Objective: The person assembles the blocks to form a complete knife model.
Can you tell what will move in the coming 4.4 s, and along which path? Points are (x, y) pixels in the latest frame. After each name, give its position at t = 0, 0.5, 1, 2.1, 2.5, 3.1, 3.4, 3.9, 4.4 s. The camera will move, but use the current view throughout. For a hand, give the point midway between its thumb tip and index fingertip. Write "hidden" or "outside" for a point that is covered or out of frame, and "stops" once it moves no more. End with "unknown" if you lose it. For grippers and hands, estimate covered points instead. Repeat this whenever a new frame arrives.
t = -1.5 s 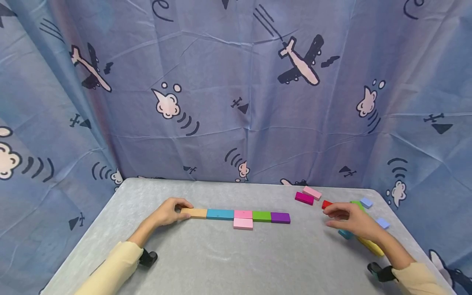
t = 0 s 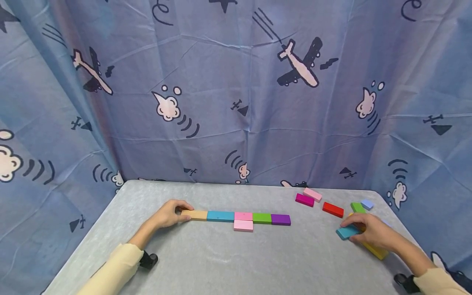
short teal block: (348, 232) (331, 222) (308, 219) (257, 215) (240, 218) (227, 220) (224, 222) stops
right hand: (351, 234) (334, 223) (312, 219) (260, 216) (243, 219) (231, 221) (229, 223) stops

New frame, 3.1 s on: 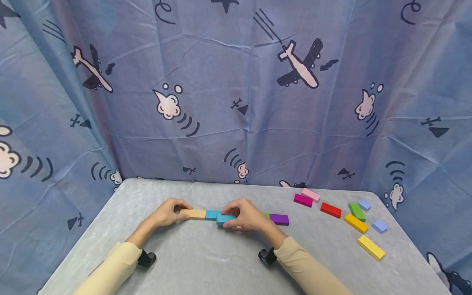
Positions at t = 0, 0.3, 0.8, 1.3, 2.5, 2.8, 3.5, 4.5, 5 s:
right hand: (230, 220) (228, 222) (227, 223) (226, 223) (227, 223) (239, 214) (291, 214) (362, 234) (373, 240)

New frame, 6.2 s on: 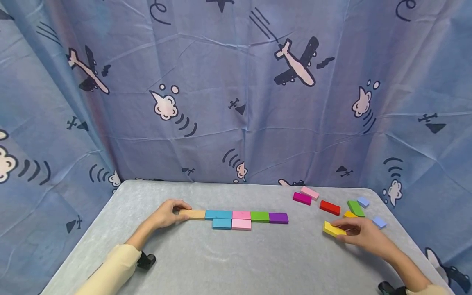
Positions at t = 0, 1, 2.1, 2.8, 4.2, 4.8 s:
light yellow block: (336, 230) (284, 226) (234, 228) (223, 231) stops
right hand: (340, 231) (291, 226) (241, 230) (231, 232) (230, 232) (269, 214)

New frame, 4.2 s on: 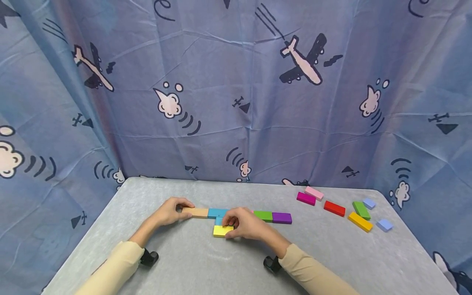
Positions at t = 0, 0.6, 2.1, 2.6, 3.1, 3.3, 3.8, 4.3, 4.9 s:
magenta block: (306, 198) (306, 198) (306, 199) (306, 198) (305, 199) (302, 202) (290, 212) (273, 224) (254, 230)
right hand: (233, 231) (273, 214) (314, 198) (314, 199) (313, 199) (310, 202) (297, 213) (280, 224) (262, 231)

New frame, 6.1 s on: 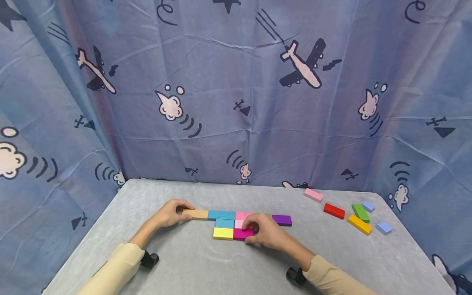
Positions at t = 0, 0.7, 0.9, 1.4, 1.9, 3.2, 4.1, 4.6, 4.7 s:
red block: (334, 211) (334, 211) (334, 211) (334, 211) (334, 211) (328, 211) (302, 224) (283, 231) (278, 234)
right hand: (252, 236) (267, 229) (283, 224) (322, 212) (336, 207) (331, 210) (305, 223) (287, 231) (281, 233)

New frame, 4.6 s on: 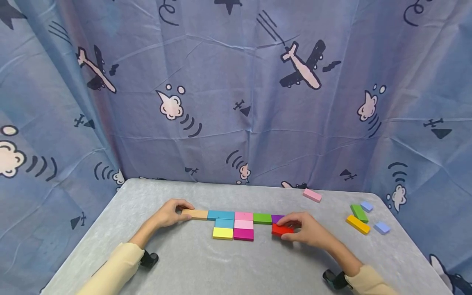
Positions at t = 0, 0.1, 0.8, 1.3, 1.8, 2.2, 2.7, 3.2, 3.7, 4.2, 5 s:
red block: (283, 231) (278, 233) (242, 236) (226, 240) (222, 242) stops
right hand: (286, 231) (281, 232) (246, 238) (231, 242) (227, 243) (227, 244) (227, 244) (237, 235) (284, 213) (314, 203) (317, 198)

